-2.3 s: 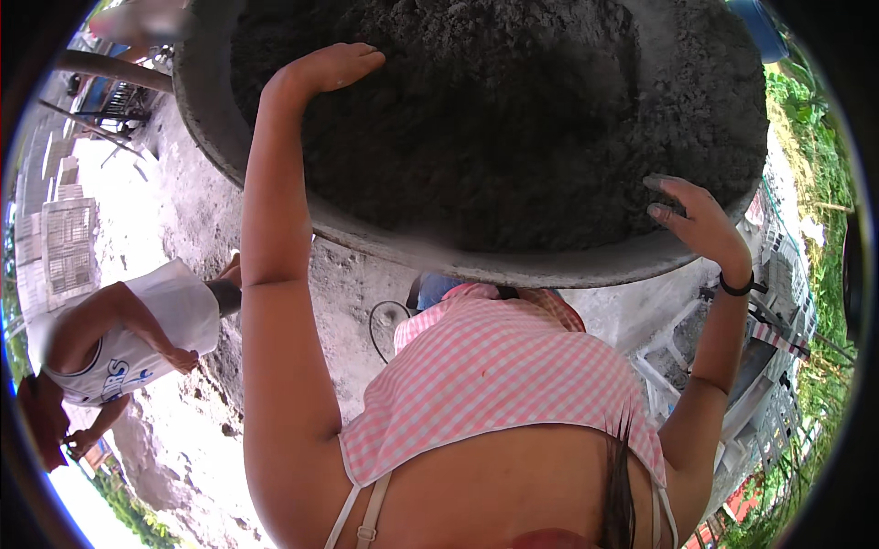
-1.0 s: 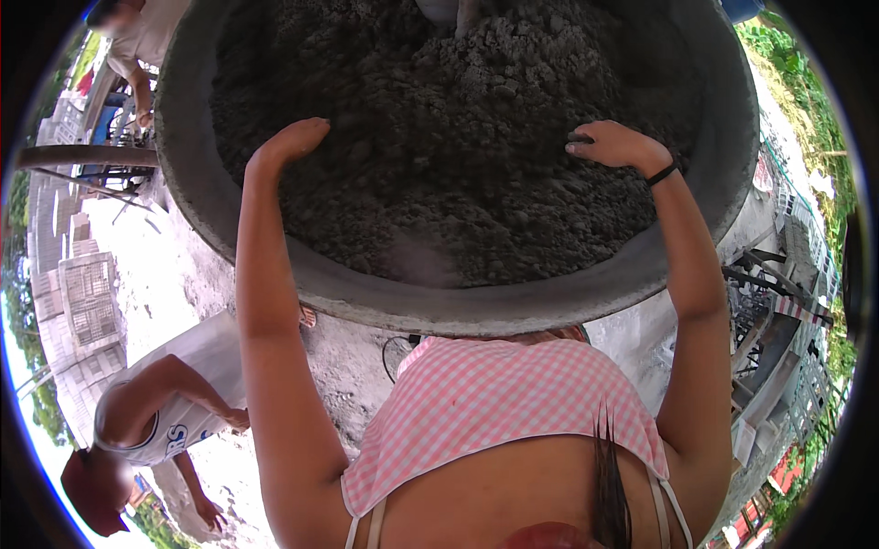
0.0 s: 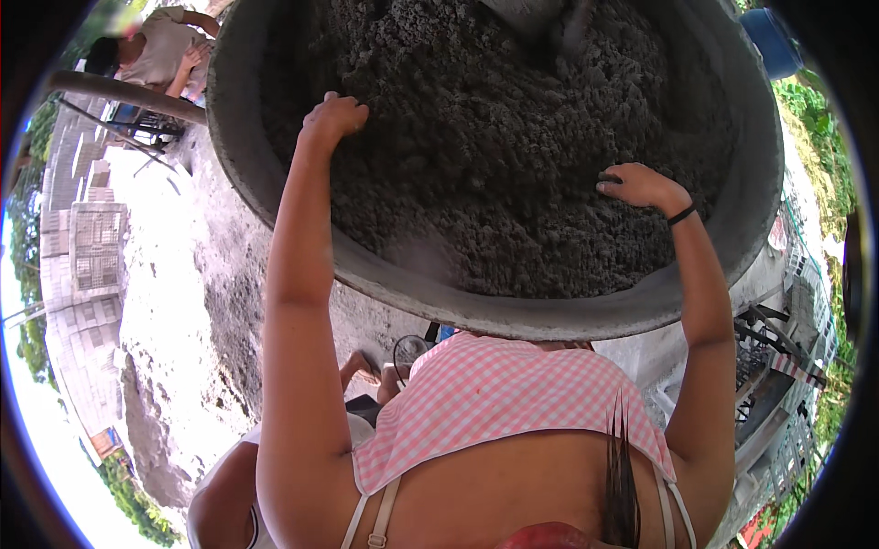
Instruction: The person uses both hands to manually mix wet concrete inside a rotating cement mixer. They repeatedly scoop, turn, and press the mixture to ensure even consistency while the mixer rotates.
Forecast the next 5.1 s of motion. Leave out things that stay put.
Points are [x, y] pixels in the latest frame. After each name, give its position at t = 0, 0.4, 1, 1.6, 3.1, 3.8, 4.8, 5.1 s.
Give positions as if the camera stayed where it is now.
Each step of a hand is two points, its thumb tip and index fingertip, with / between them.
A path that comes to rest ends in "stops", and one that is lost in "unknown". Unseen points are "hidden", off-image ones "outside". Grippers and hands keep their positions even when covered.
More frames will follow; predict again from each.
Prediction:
gray concrete lump: [608, 180] [636, 154] [667, 142] [659, 135] hidden [673, 155] hidden hidden
left hand: [356, 109]/[352, 103] [244, 84]/[219, 90] [193, 100]/[197, 91] [182, 116]/[184, 103] [252, 130]/[260, 117] [422, 121]/[422, 116] [425, 135]/[424, 131] [420, 128]/[417, 127]
right hand: [601, 188]/[607, 174] [626, 164]/[633, 151] [658, 142]/[663, 129] [650, 134]/[652, 124] [733, 132]/[745, 112] [663, 162]/[665, 147] [596, 249]/[600, 242] [659, 160]/[664, 166]

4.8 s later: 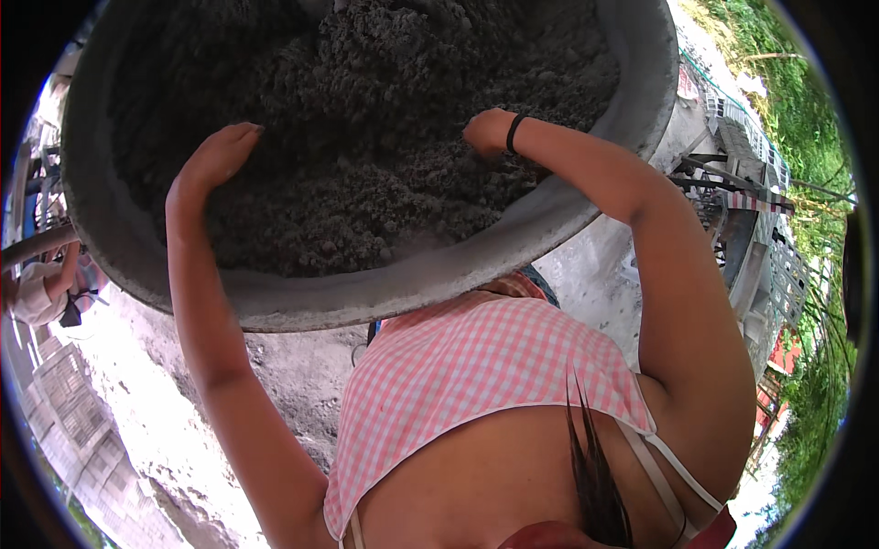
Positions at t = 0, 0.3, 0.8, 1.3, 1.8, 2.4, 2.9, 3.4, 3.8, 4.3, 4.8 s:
gray concrete lump: hidden hidden hidden [488, 36] [471, 59] [460, 63] [440, 79] hidden hidden hidden [539, 25]
left hand: [253, 133]/[255, 129] [244, 129]/[245, 130] [214, 136]/[215, 139] [123, 147]/[110, 147] [107, 151]/[98, 151] [98, 164]/[95, 158] [120, 142]/[118, 129] [128, 137]/[123, 119] [109, 138]/[118, 131] [135, 124]/[146, 117] [227, 120]/[225, 113]
right hand: [488, 158]/[490, 149] [524, 44]/[532, 48] [550, 71]/[557, 74] [502, 65]/[465, 25] [474, 75]/[452, 36] [466, 81]/[448, 45] [446, 98]/[426, 59] [537, 98]/[539, 84] [587, 38]/[589, 33] [595, 13]/[613, 5] [521, 32]/[537, 35]

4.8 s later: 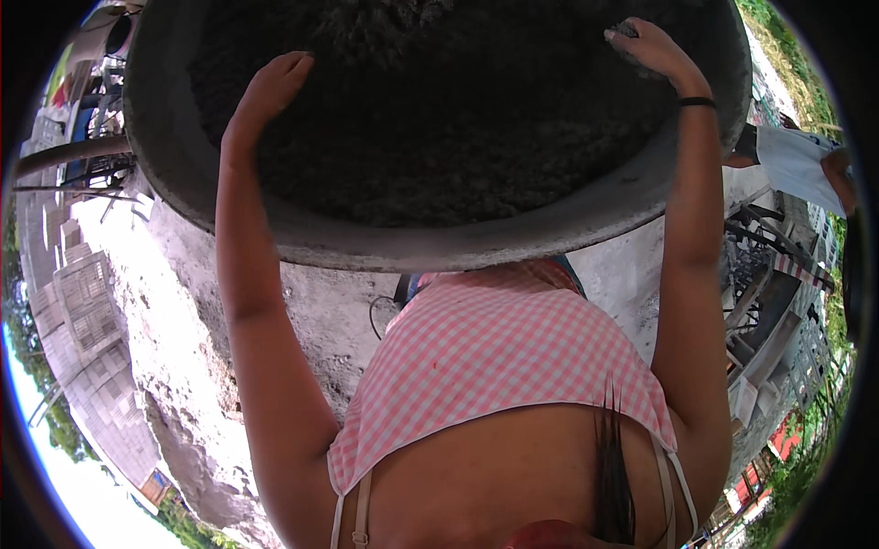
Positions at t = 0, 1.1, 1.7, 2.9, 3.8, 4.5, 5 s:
gray concrete lump: [624, 32] [564, 39] [562, 42] [471, 127] [477, 123] hidden hidden
dark concrete lump: hidden hidden hidden [394, 139] outside hidden hidden
left hand: [308, 61]/[306, 55] [468, 129]/[467, 126] [496, 150]/[488, 155] [397, 109]/[412, 134] outside [187, 3]/outside [280, 45]/[284, 44]
right hand: [606, 34]/[620, 41] [552, 47]/[569, 42] [552, 50]/[567, 34] [458, 132]/[461, 135] [494, 140]/[474, 156] [561, 13]/outside [410, 110]/[394, 76]

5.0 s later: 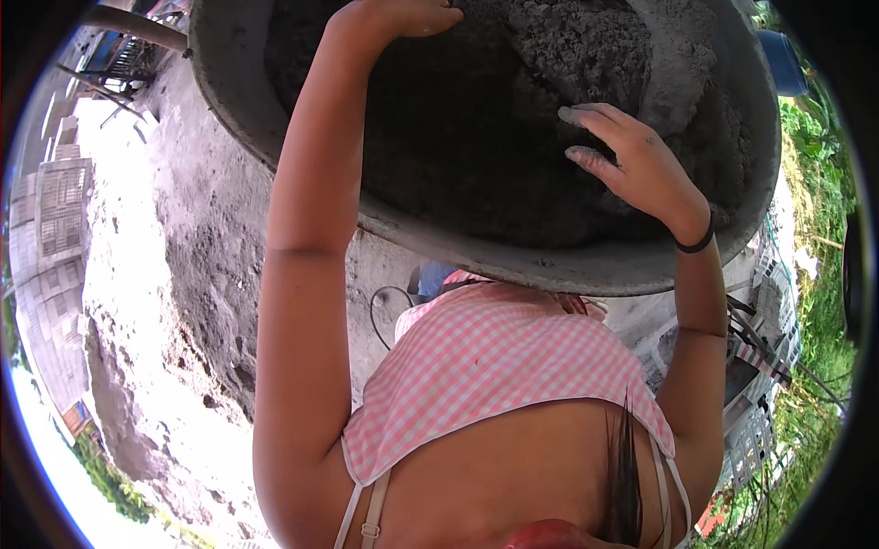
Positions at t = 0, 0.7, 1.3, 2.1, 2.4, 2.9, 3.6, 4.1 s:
left hand: [439, 11]/[434, 12] [429, 53]/[433, 46] [442, 32]/[438, 36] [429, 82]/[434, 61] [452, 98]/[455, 90] [503, 78]/[488, 75] [521, 148]/[520, 152] [350, 34]/[361, 25]
right hand: [579, 154]/[572, 115] [586, 175]/[585, 145] [582, 170]/[584, 146] [518, 68]/[546, 52] [462, 111]/[452, 85] [557, 126]/[546, 112] [571, 156]/[566, 130] [622, 46]/[619, 27]

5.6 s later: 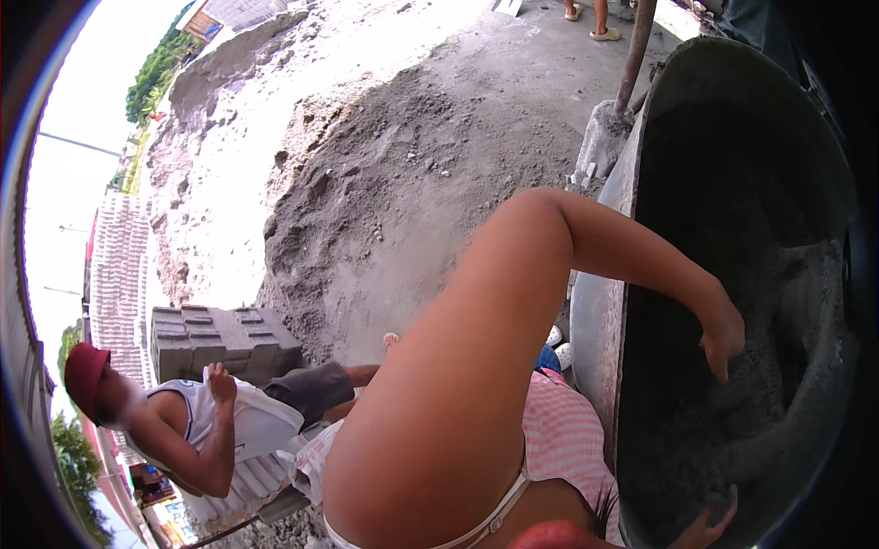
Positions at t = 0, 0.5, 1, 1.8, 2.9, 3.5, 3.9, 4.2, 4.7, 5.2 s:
left hand: [717, 376]/[698, 347] [706, 364]/[692, 346] [683, 334]/[679, 317] [672, 329]/[669, 316] [645, 351]/[646, 341] [700, 328]/[681, 315] [734, 161]/[725, 153] [708, 230]/[713, 222] [645, 424]/[641, 394] [696, 361]/[675, 334]
right hand: [720, 493]/[732, 485] [699, 462]/[719, 439] [666, 460]/[677, 433] [707, 341]/[721, 327] [659, 368]/[683, 343] [707, 407]/[711, 400] [694, 398]/[717, 361] [668, 341]/[716, 301] [666, 423]/[703, 410] [715, 499]/[732, 492]

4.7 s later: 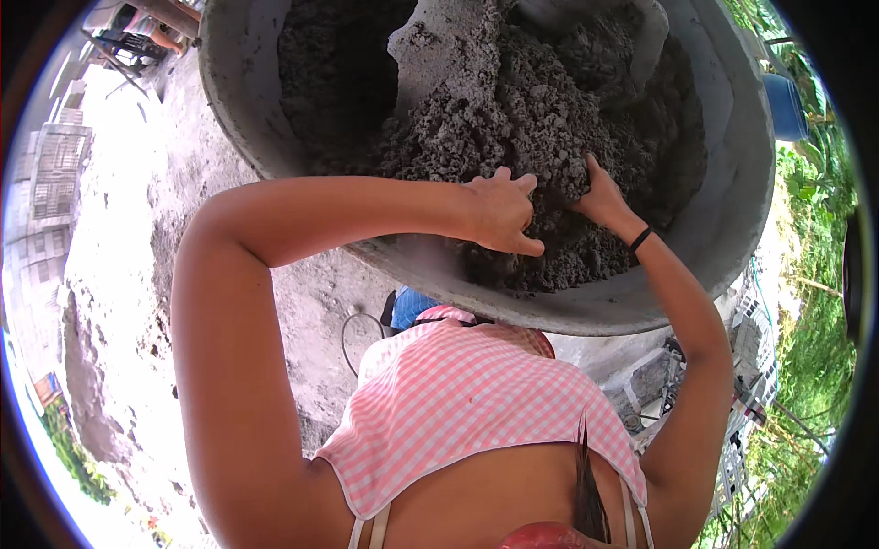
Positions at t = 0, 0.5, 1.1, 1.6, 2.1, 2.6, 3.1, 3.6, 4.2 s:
rounded gray stone: hidden hidden hidden hidden [552, 202] [615, 198] [621, 188] [624, 188] [620, 180]
left hand: [534, 251]/[501, 233] [500, 156]/[452, 168] [450, 58]/[461, 63] [454, 105]/[448, 103] [414, 104]/[405, 98] [422, 220]/[413, 216] [433, 227]/[413, 225] [425, 126]/[408, 131] [446, 130]/[444, 107]
right hand: [569, 201]/[584, 151] [690, 203]/[699, 175] [591, 161]/[583, 138] [487, 193]/[483, 183] [553, 213]/[559, 202] [617, 213]/[620, 204] [620, 203]/[624, 201] [625, 202]/[630, 207] [621, 198]/[623, 176]

